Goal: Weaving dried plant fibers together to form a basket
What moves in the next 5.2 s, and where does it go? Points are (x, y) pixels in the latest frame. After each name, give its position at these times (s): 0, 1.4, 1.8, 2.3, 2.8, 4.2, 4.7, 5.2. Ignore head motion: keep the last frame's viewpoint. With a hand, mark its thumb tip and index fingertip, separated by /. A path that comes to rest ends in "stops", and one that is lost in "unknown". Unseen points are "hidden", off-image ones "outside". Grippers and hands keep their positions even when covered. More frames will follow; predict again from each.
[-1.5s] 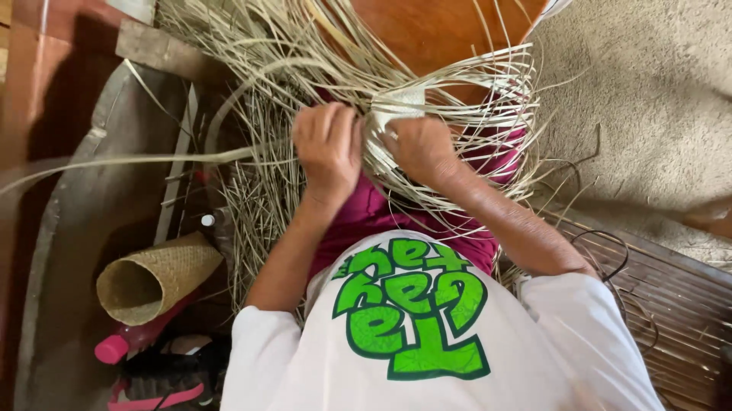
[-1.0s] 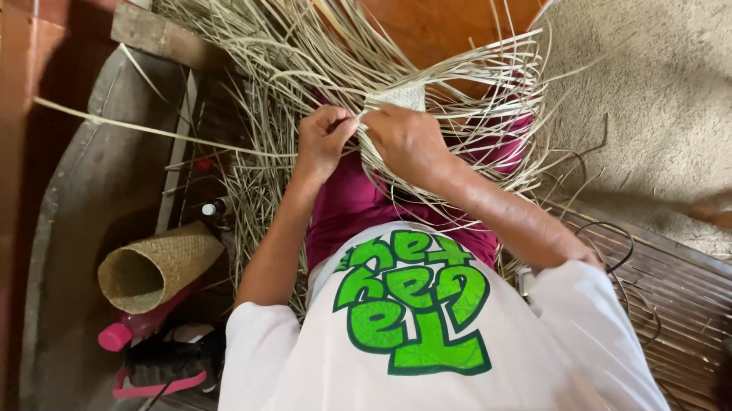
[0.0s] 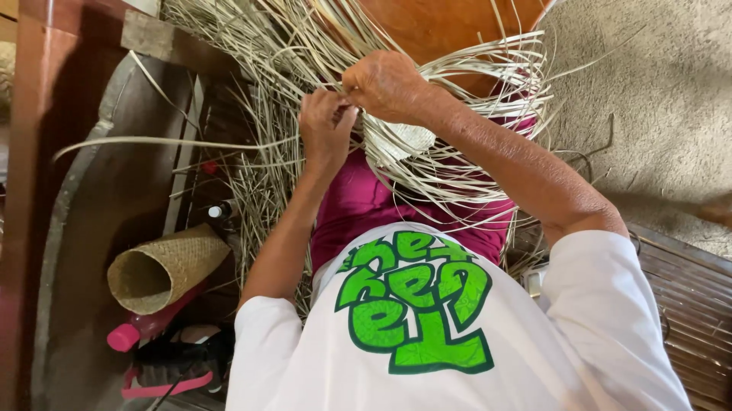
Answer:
partly woven pale fiber basket with long loose strands: (398, 132) (401, 130) (399, 128) (400, 130) (400, 128) (399, 132) (408, 119) (402, 125)
left hand: (349, 105)/(348, 106) (367, 113)/(368, 113) (360, 113)/(355, 122) (361, 111)/(359, 109) (360, 105)/(359, 114) (363, 109)/(364, 102) (376, 102)/(367, 114) (355, 97)/(356, 101)
right hand: (349, 96)/(356, 97) (378, 104)/(372, 105) (358, 85)/(371, 94) (363, 92)/(367, 93) (364, 120)/(379, 127) (371, 106)/(359, 107) (376, 153)/(373, 134) (405, 152)/(404, 156)

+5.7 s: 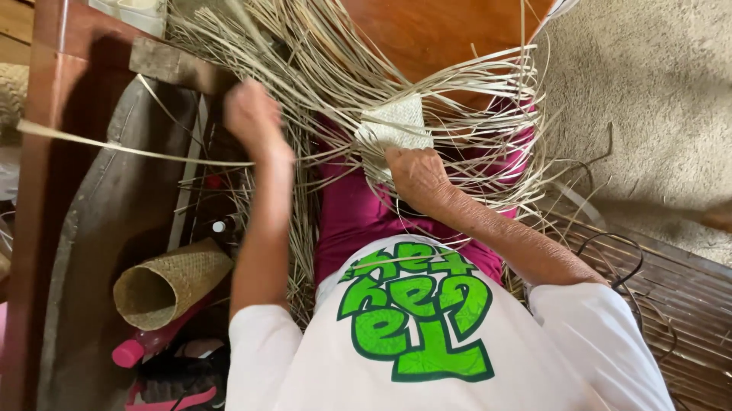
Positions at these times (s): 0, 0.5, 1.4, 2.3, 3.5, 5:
left hand: (258, 83)/(266, 93) (365, 124)/(354, 125) (361, 119)/(361, 131) (351, 129)/(346, 130) (354, 129)/(355, 128) (358, 129)/(358, 126)
right hand: (396, 159)/(398, 165) (379, 145)/(383, 145) (340, 140)/(345, 133) (353, 127)/(347, 123) (344, 117)/(349, 117) (367, 124)/(354, 129)

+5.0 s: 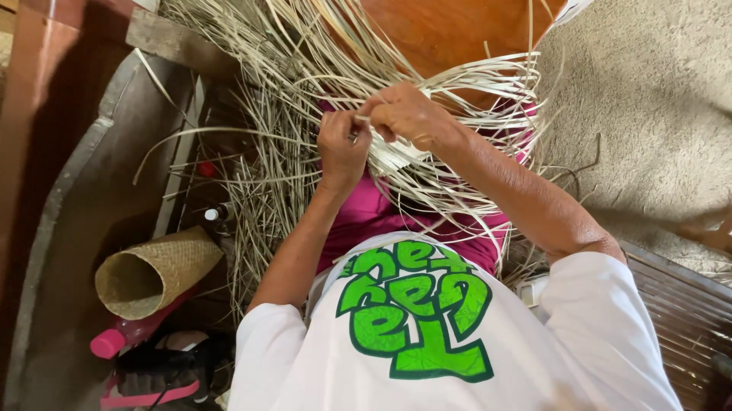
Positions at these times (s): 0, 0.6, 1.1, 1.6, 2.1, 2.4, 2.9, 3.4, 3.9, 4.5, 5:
partly woven pale fiber basket with long loose strands: (399, 142) (402, 140) (401, 138) (400, 134) (400, 137) (402, 140) (401, 128) (389, 129) stops
left hand: (362, 124)/(363, 120) (362, 119)/(362, 123) (360, 115)/(363, 124) (369, 119)/(367, 124) (368, 118)/(366, 124) (368, 121)/(365, 116) (370, 117)/(358, 124) (316, 81)/(317, 79) (352, 88)/(347, 91) (299, 88)/(315, 110) (366, 110)/(345, 112)
right hand: (375, 119)/(361, 123) (360, 96)/(367, 102) (371, 131)/(380, 134) (383, 124)/(395, 122) (386, 130)/(382, 137) (363, 112)/(352, 114) (368, 167)/(359, 157) (388, 153)/(396, 152) (376, 165)/(397, 136) (402, 169)/(398, 171) (382, 162)/(397, 160)

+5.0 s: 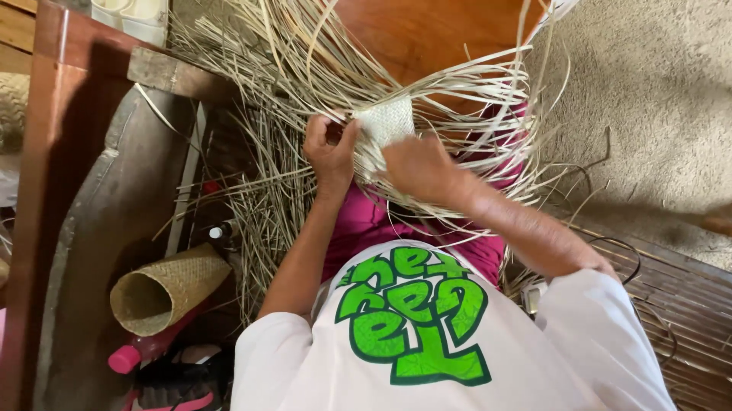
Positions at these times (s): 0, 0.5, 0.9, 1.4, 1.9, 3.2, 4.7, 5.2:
partly woven pale fiber basket with long loose strands: (384, 136) (386, 146) (385, 145) (382, 155) (384, 148) (390, 144) stops
left hand: (363, 119)/(342, 123) (352, 123)/(336, 142) (350, 124)/(346, 135) (353, 124)/(351, 126) (344, 117)/(346, 140) (359, 117)/(353, 117) (366, 131)/(363, 132) (369, 137)/(367, 140)
right hand: (382, 169)/(397, 165) (344, 99)/(356, 105) (323, 114)/(326, 112) (305, 95)/(310, 102) (348, 105)/(360, 111) (368, 140)/(370, 142) (373, 141)/(371, 135) (377, 153)/(381, 153)

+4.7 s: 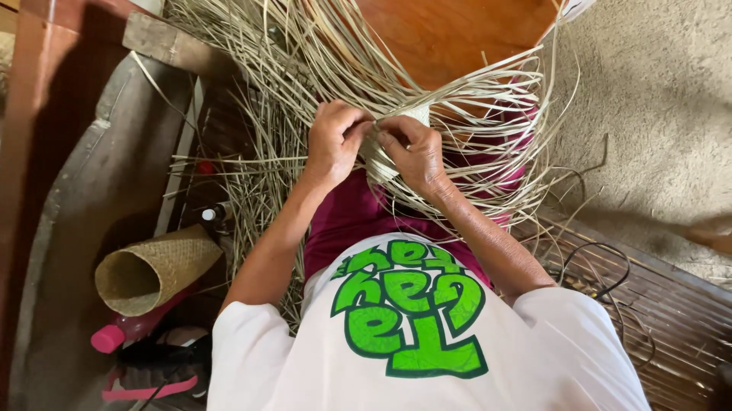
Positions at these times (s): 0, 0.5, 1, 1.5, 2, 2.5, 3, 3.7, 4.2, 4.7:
left hand: (372, 124)/(369, 125) (375, 131)/(372, 134) (374, 137)/(374, 135) (378, 141)/(378, 135) (378, 140)/(380, 137) (376, 141)/(374, 145) (375, 139)/(373, 139) (380, 136)/(376, 137) (352, 121)/(356, 113) (374, 148)/(368, 139)
right hand: (379, 135)/(378, 129) (382, 148)/(386, 148) (377, 145)/(379, 140) (378, 150)/(379, 148) (388, 132)/(372, 123) (386, 59)/(386, 77) (383, 111)/(397, 127) (382, 178)/(382, 179) (380, 155)/(388, 154) (383, 151)/(391, 152)

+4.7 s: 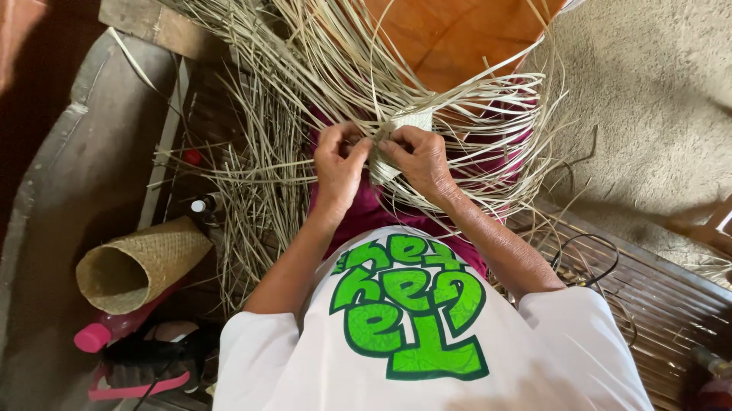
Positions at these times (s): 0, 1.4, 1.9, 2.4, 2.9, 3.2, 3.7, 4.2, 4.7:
left hand: (370, 143)/(363, 133) (372, 133)/(360, 121) (373, 125)/(356, 126) (366, 113)/(362, 130) (355, 105)/(355, 122) (239, 51)/(255, 57) (357, 108)/(362, 102) (361, 123)/(366, 120) (359, 124)/(359, 127)
right hand: (379, 146)/(387, 146) (382, 115)/(380, 113) (375, 108)/(377, 109) (360, 114)/(372, 110) (362, 117)/(369, 110) (361, 122)/(368, 116) (366, 95)/(361, 84) (356, 111)/(339, 92) (347, 129)/(352, 116)

